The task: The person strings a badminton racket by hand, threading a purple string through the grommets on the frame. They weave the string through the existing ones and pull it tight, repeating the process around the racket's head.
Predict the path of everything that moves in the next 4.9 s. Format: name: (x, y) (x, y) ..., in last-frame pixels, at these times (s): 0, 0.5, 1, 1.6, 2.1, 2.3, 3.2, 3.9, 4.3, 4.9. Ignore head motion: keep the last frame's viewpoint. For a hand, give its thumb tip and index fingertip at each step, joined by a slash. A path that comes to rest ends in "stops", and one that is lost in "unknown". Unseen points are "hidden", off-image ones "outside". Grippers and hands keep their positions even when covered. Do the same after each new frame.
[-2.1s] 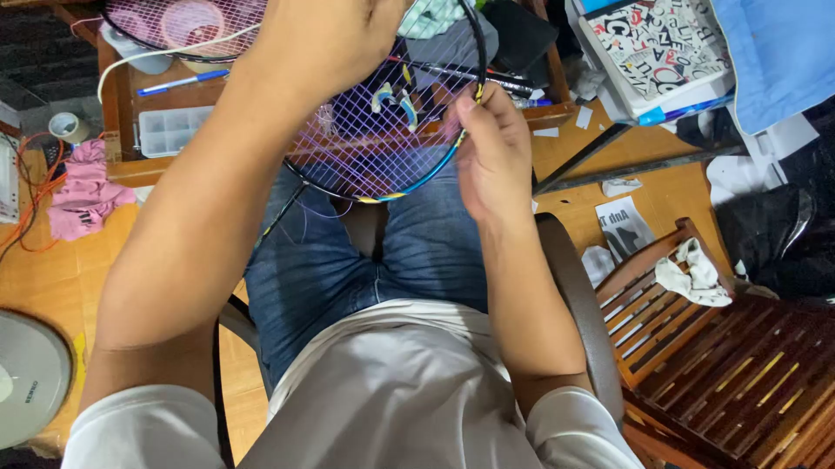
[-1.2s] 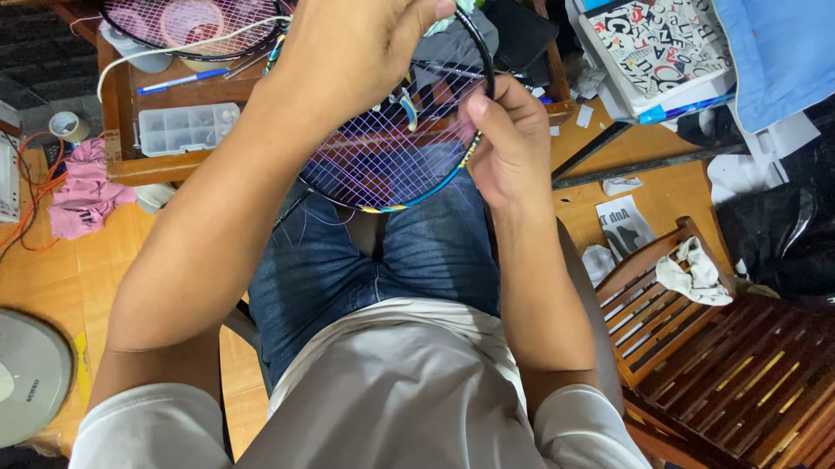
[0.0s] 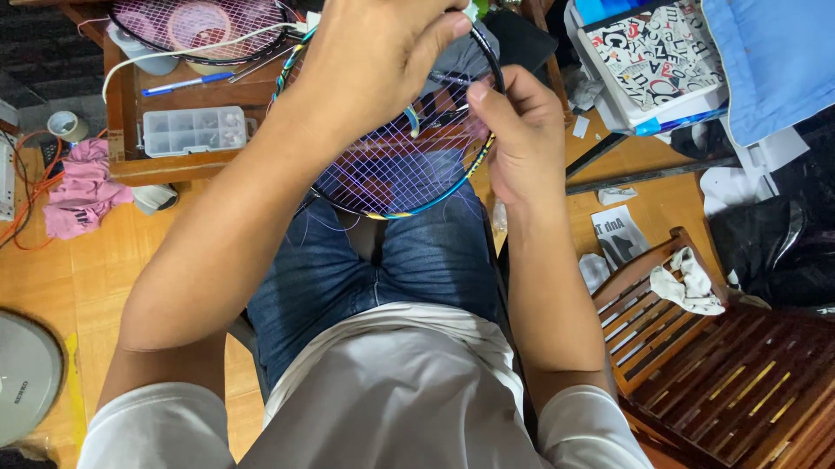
black and teal badminton racket: (395, 134) (394, 144) (395, 155) (412, 145) (415, 146) (410, 154) (408, 161) (410, 153) (405, 155) (404, 164)
loose purple racket string: (324, 224) (326, 226) (330, 227) (337, 230) (335, 229) (336, 235) (333, 239) (334, 238) (320, 238) (419, 110)
left hand: (452, 25)/(450, 9) (454, 74)/(465, 32) (460, 101)/(457, 84) (407, 55)/(443, 24) (411, 65)/(444, 29) (449, 92)/(452, 62) (436, 86)/(427, 73) (430, 89)/(423, 73) (395, 97)/(389, 48) (409, 113)/(400, 100)
right hand: (475, 88)/(478, 91) (476, 92)/(477, 90) (483, 100)/(481, 97) (486, 88)/(485, 90) (481, 80)/(482, 82) (482, 83)/(478, 80) (461, 84)/(461, 80) (455, 84)/(453, 78) (440, 81)/(450, 85) (438, 116)/(432, 103)

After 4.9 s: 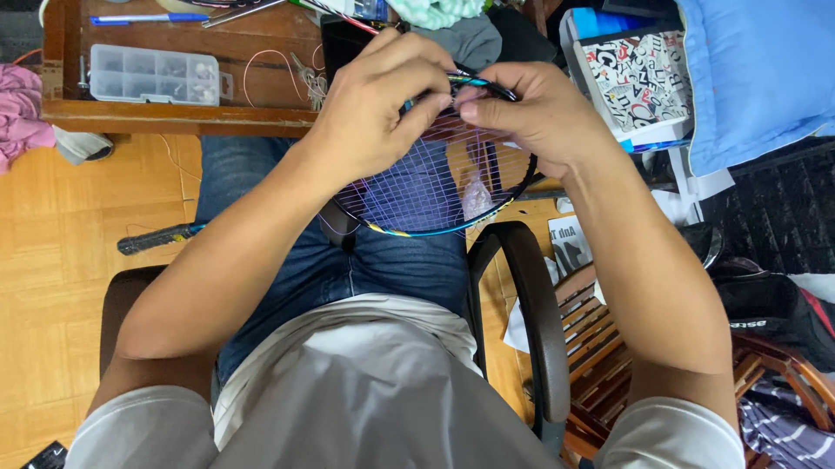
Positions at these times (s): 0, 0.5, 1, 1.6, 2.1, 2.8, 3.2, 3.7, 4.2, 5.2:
black and teal badminton racket: (425, 156) (427, 168) (429, 171) (422, 173) stops
loose purple racket string: (450, 102) (442, 113) (450, 118) (450, 134) (430, 130) (436, 135) stops
left hand: (442, 104)/(439, 90) (426, 113)/(435, 83) (441, 122)/(446, 102) (427, 141)/(428, 131) (424, 118)/(423, 114) (421, 109)/(424, 108) (422, 112)/(425, 110) (424, 115)/(427, 112) (430, 115)/(430, 113) (423, 112)/(427, 111)
right hand: (467, 110)/(460, 95) (463, 115)/(472, 112) (461, 126)/(462, 119) (468, 140)/(464, 127) (435, 133)/(441, 123) (432, 144)/(443, 146) (434, 147)/(445, 148) (435, 145)/(447, 146) (443, 137)/(451, 141) (442, 143)/(449, 144)

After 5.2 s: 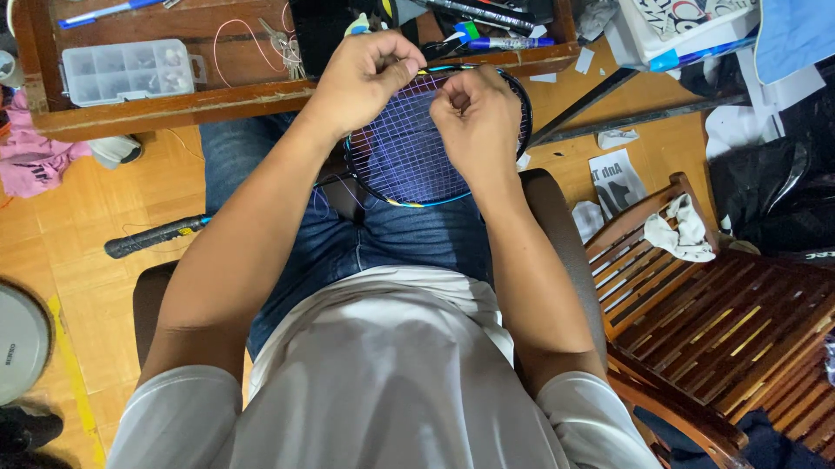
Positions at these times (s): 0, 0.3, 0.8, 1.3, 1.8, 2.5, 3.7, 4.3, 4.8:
black and teal badminton racket: (420, 137) (420, 138) (420, 138) (423, 141) (412, 133) outside outside outside outside
loose purple racket string: (436, 86) (436, 84) (436, 88) (430, 79) (425, 65) (531, 34) (427, 91) (397, 39) (397, 93)
left hand: (415, 65)/(420, 64) (416, 66)/(420, 65) (417, 66)/(421, 66) (424, 69)/(425, 70) (391, 71)/(396, 80) (214, 44)/(214, 57) (227, 89)/(208, 67) outside (191, 80)/(167, 60)
right hand: (438, 97)/(446, 97) (437, 93)/(443, 95) (436, 100)/(445, 100) (433, 88)/(441, 91) (440, 78)/(445, 72) (780, 54)/(757, 57) (444, 108)/(438, 111) (641, 117)/(646, 112) (435, 112)/(424, 118)

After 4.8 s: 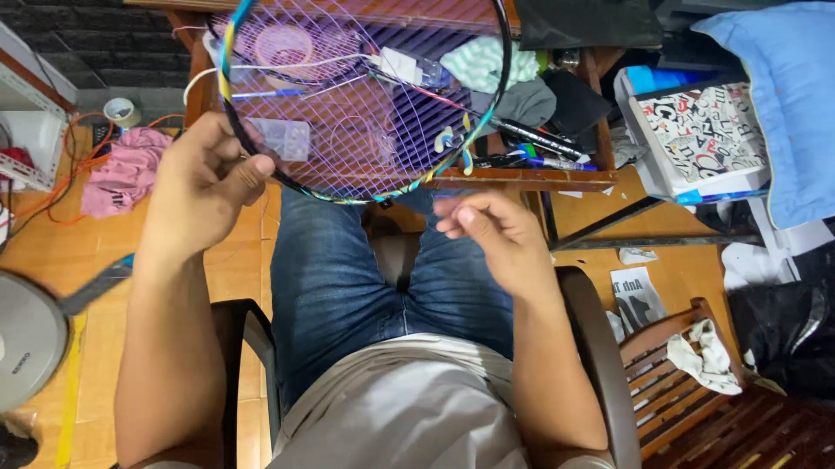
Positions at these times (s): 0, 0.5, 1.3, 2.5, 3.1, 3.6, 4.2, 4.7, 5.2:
black and teal badminton racket: (355, 85) (315, 75) (353, 95) (351, 97) (342, 93) (345, 92) (345, 84) (377, 88) (407, 116)
loose purple racket string: (437, 193) (450, 176) (464, 149) (431, 127) (435, 124) (440, 128) (440, 99) (461, 109) (461, 143)
left hand: (266, 159)/(252, 142) (248, 144)/(237, 127) (276, 154)/(276, 148) (285, 150)/(291, 154) (278, 143)/(277, 137) (278, 146)/(277, 131) (281, 147)/(268, 125) (313, 162)/(302, 147) (382, 156)/(394, 135)
right hand: (469, 214)/(458, 217) (476, 211)/(467, 215) (487, 160)/(486, 155) (457, 127)/(458, 126) (448, 119)/(443, 113) (453, 123)/(439, 119) (450, 97)/(456, 105) (479, 109)/(475, 109) (472, 143)/(470, 136)

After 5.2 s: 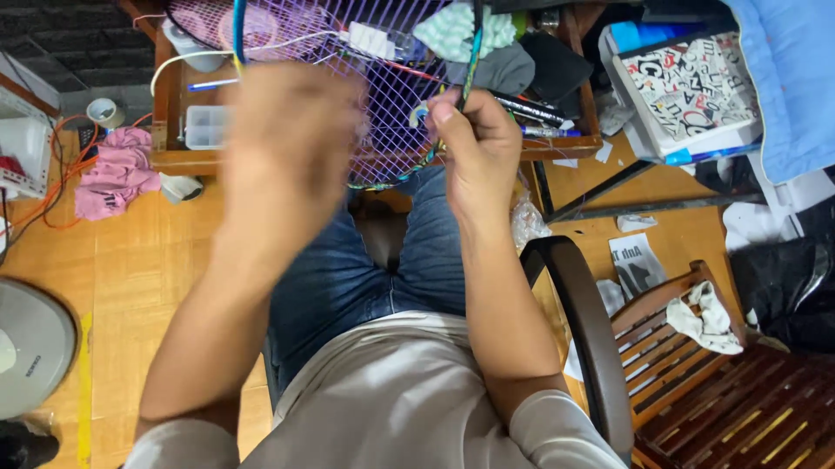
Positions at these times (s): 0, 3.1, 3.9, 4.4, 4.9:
black and teal badminton racket: (372, 85) (402, 151) (401, 149) (406, 156) (410, 165)
loose purple racket string: (431, 109) (467, 137) (473, 135) (477, 124) (481, 132)
left hand: (340, 125)/(346, 99) (458, 82)/(442, 65) unknown
right hand: (442, 109)/(440, 102) (480, 135)/(480, 133) (483, 133)/(483, 130) (486, 123)/(491, 129) (493, 134)/(491, 134)

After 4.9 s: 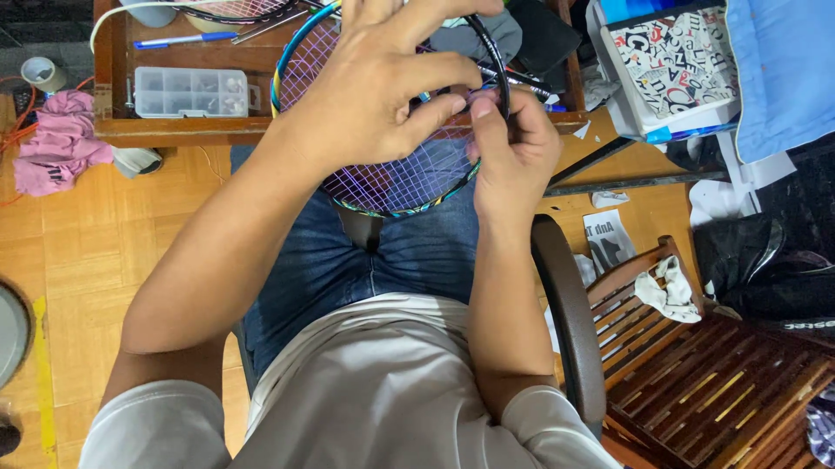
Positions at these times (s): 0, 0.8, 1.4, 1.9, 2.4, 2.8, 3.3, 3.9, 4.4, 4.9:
black and teal badminton racket: (395, 137) (402, 151) (405, 151) (407, 162) (414, 162) (411, 162) (410, 163) (410, 161) (408, 164) (409, 186)
loose purple racket string: (470, 102) (471, 101) (478, 100) (472, 98) (466, 91) (451, 91) (446, 95) (437, 99) (427, 94) (433, 132)
left hand: (446, 107)/(458, 94) (414, 64)/(441, 21) (401, 68)/(444, 36) (462, 116)/(459, 83) (424, 105)/(425, 60) (430, 87)/(421, 79) (432, 98)/(421, 91) (418, 111)/(413, 82) (410, 96)/(405, 79) (423, 138)/(422, 116)
right hand: (481, 104)/(479, 104) (480, 101)/(485, 109) (492, 107)/(490, 104) (487, 98)/(482, 93) (479, 95)/(477, 92) (463, 91)/(468, 91) (460, 96)/(459, 91) (455, 92)/(453, 81) (440, 101)/(451, 105) (442, 134)/(441, 129)

